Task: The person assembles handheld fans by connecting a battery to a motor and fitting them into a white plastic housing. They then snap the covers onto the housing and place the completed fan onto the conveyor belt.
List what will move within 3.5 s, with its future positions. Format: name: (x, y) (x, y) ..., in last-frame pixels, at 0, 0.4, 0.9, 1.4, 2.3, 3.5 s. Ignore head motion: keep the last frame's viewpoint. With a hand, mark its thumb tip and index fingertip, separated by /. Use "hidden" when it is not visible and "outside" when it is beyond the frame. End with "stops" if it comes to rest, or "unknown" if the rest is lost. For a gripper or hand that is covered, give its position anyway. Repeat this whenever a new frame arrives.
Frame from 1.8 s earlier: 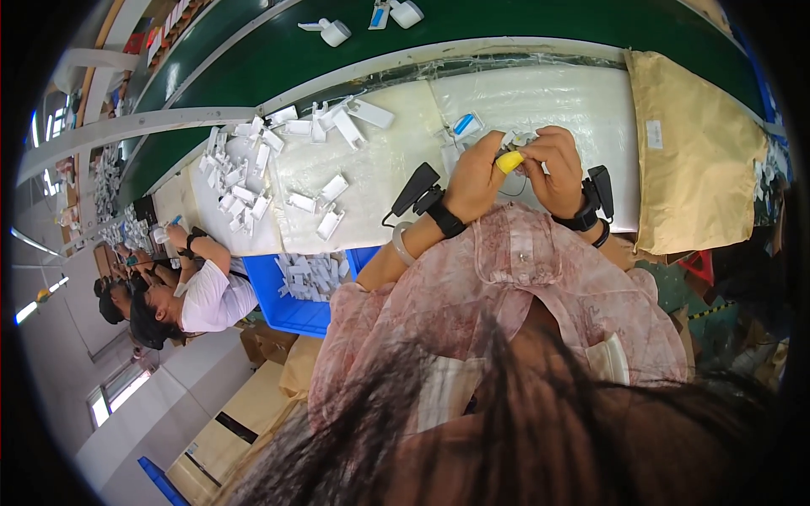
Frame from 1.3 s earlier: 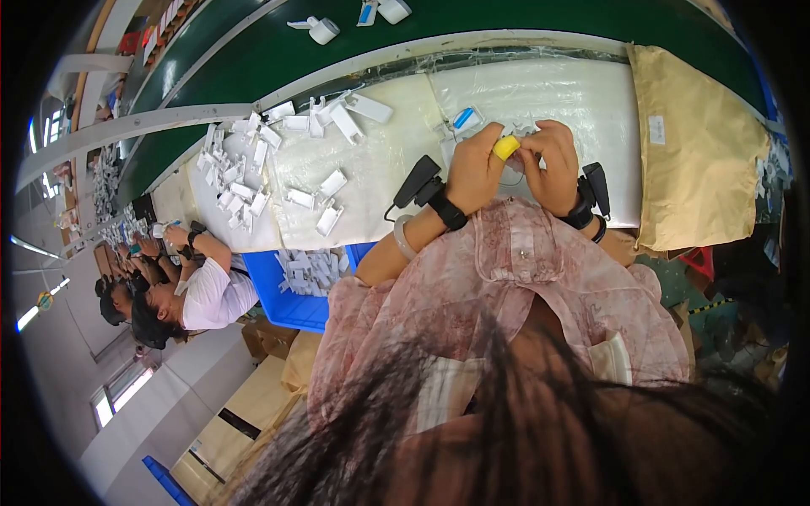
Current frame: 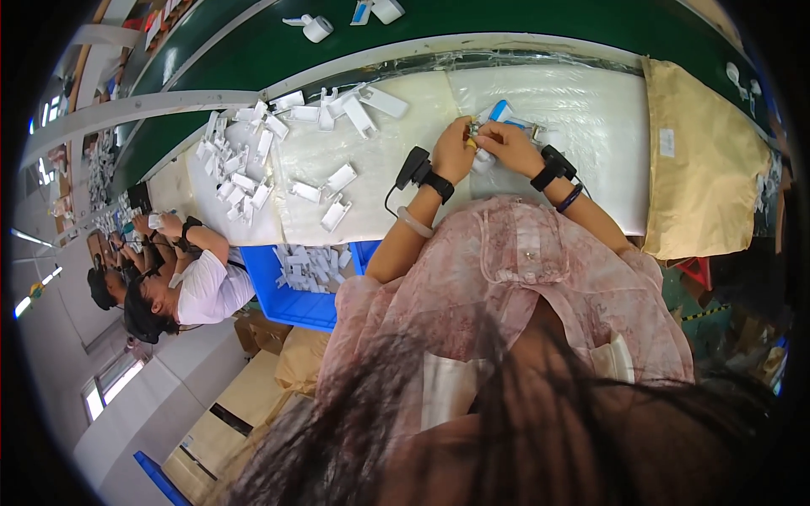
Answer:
white handheld fan with blue battery: (481, 147) (485, 154) (492, 138) (494, 149) (507, 147) (506, 162)
left hand: (470, 142)/(466, 119) (473, 146)/(468, 103) (483, 148)/(488, 126) (484, 148)/(498, 131) (501, 164)/(510, 145) (484, 142)/(509, 146)
right hand: (478, 140)/(480, 142) (506, 151)/(506, 158) (524, 151)/(531, 148) (523, 153)/(524, 146) (521, 157)/(523, 150) (540, 158)/(519, 125)

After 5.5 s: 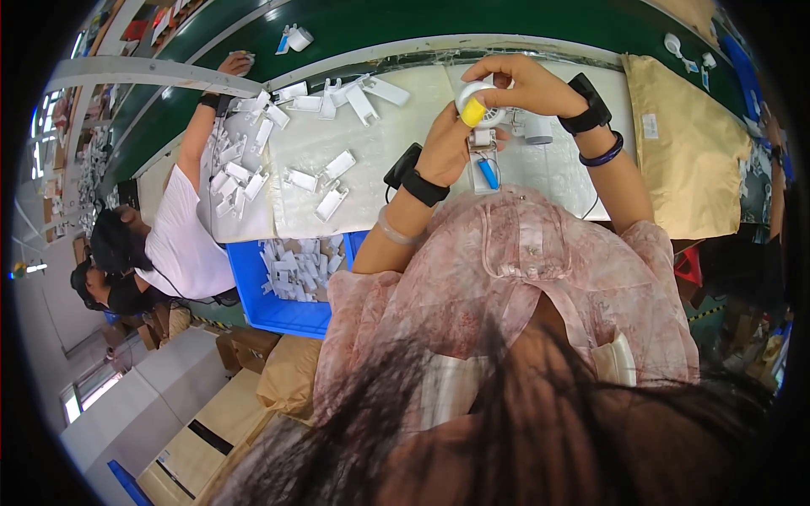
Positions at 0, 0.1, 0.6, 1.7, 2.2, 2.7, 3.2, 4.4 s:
white handheld fan with blue battery: (482, 133) (479, 130) (460, 122) (356, 167) (354, 148) (364, 144) (362, 143) (371, 134)
white plastic handle cover: (387, 91) (387, 91) (387, 91) (384, 88) (390, 128) (389, 138) (388, 144) (395, 148)
left hand: (477, 104)/(489, 97) (473, 101)/(480, 93) (453, 99)/(447, 86) (338, 155)/(339, 147) (337, 135)/(337, 128) (355, 130)/(349, 123) (354, 127)/(347, 126) (368, 121)/(352, 109)
right hand: (477, 95)/(467, 80) (471, 97)/(460, 83) (502, 119)/(486, 116) (394, 101)/(396, 81) (405, 143)/(401, 124) (406, 154)/(404, 141) (406, 162)/(400, 134) (405, 150)/(402, 152)

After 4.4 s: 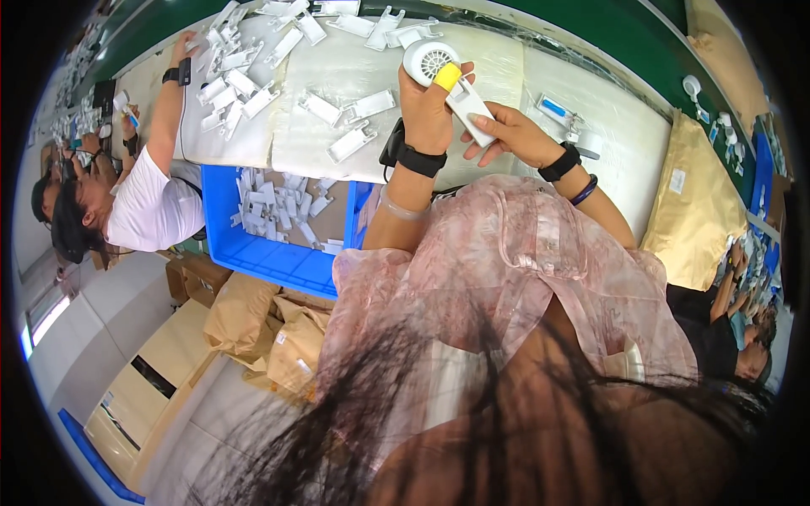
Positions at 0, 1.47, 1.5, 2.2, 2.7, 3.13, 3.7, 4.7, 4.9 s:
white handheld fan with blue battery: (453, 87) (461, 91) (461, 91) (479, 86) (520, 68) outside outside stops
white plastic handle cover: (472, 113) (493, 118) (493, 118) (502, 115) (526, 97) (476, 13) outside stops
white handheld fan with blue battery: (695, 96) (695, 96) (695, 96) (695, 96) (695, 96) (695, 96) (695, 96) (603, 93) (587, 124)
left hand: (450, 71)/(430, 50) (476, 94)/(486, 80) (477, 94)/(486, 80) (500, 94)/(500, 75) (530, 83)/(530, 74) outside (483, 42)/(484, 19) (593, 85)/(607, 48) (571, 123)/(579, 98)
right hand: (475, 117)/(462, 115) (495, 138)/(502, 122) (495, 138)/(503, 121) (506, 117)/(492, 122) (534, 99)/(511, 101) (576, 101)/(564, 100) (661, 91)/(660, 78) (635, 92)/(632, 98) (615, 119)/(614, 125)

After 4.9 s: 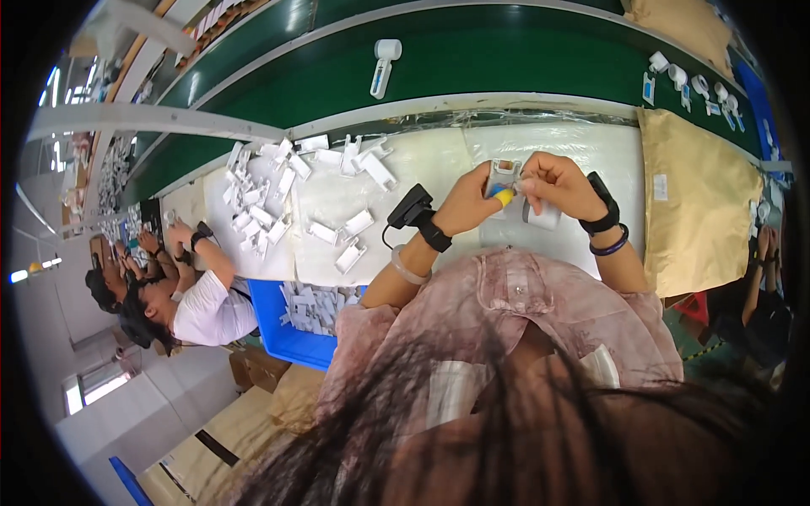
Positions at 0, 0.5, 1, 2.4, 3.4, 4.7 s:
white handheld fan with blue battery: (516, 192) (486, 203) (486, 220) (490, 220) (493, 210) (388, 76)
white handheld fan with blue battery: (653, 77) (653, 77) (653, 77) (653, 77) (653, 77) (577, 60)
left hand: (504, 197)/(508, 168) (488, 214)/(484, 187) (478, 205)/(490, 189) (491, 229)/(497, 205) (493, 207)/(498, 203) (445, 153)/(450, 138)
right hand: (525, 183)/(530, 188) (510, 216)/(509, 211) (512, 211)/(509, 200) (513, 214)/(511, 210) (511, 210)/(509, 204) (583, 60)/(587, 59)

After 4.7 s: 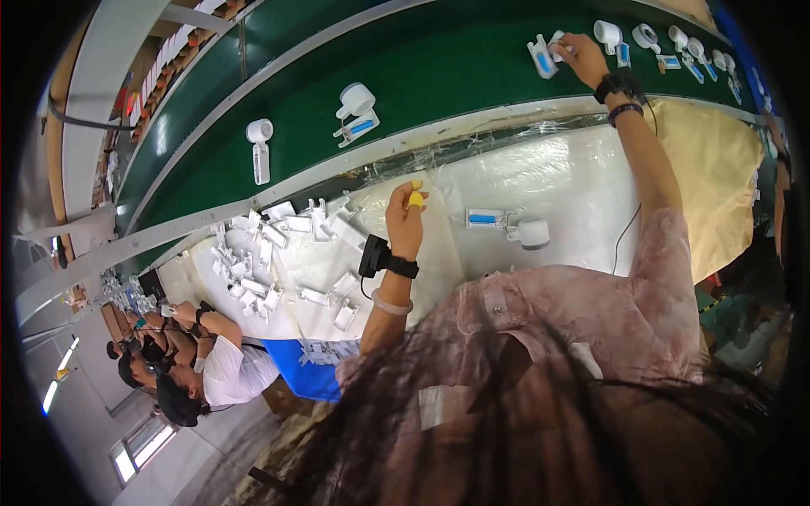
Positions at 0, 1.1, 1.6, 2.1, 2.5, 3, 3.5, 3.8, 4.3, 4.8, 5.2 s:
white handheld fan with blue battery: (548, 54) (459, 374) (442, 383) (439, 405) (440, 406) (440, 399) (443, 387) (450, 386) (456, 375) (458, 372) (467, 356)
left hand: (414, 201)/(416, 182) (474, 264)/(475, 240) (472, 270)/(478, 244) (474, 292)/(481, 260) (476, 297)/(481, 268) (479, 298)/(482, 270) (474, 291)/(483, 260) (483, 298)/(488, 263) (486, 289)/(484, 257) (479, 284)/(488, 256) (482, 282)/(486, 255)
right hand: (554, 48)/(559, 45) (505, 282)/(508, 280) (503, 272)/(503, 265) (498, 289)/(495, 291) (498, 289)/(497, 293) (499, 285)/(496, 288) stops

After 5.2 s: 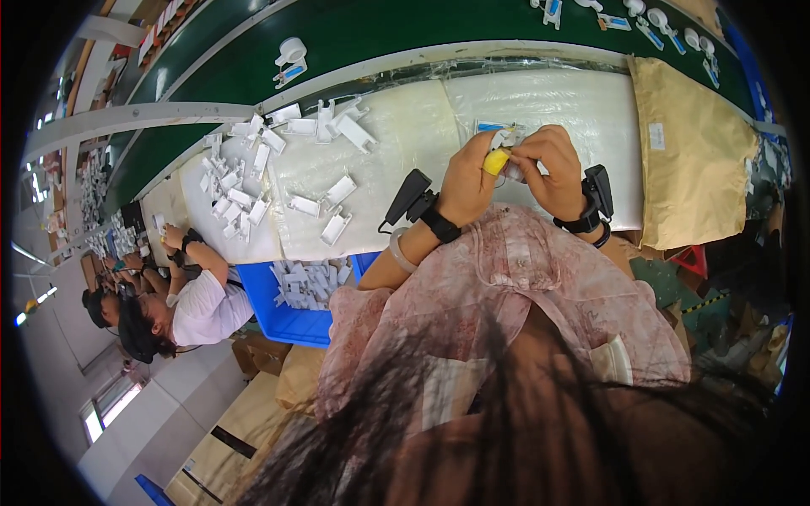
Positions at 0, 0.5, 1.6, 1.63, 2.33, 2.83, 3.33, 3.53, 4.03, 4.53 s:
white handheld fan with blue battery: (508, 149) (465, 76) outside stops
white handheld fan with blue battery: (548, 10) (548, 10) (488, 109) (491, 113) (491, 168) (479, 152) (483, 143) (490, 146) (495, 143) (497, 143)
left hand: (497, 160)/(501, 135) (455, 74)/(464, 70) (478, 107)/(461, 67) (486, 111)/(470, 70) (481, 162)/(488, 127) (479, 166)/(484, 131) (475, 152)/(490, 122) (477, 154)/(488, 112) (486, 160)/(497, 120) (491, 165)/(501, 130)
right hand: (519, 155)/(519, 150) (522, 94)/(521, 82) (508, 87)/(511, 93) (508, 94)/(511, 102) (515, 175)/(504, 180) (502, 188)/(500, 177) (516, 150)/(519, 136) (515, 155)/(516, 145) stops

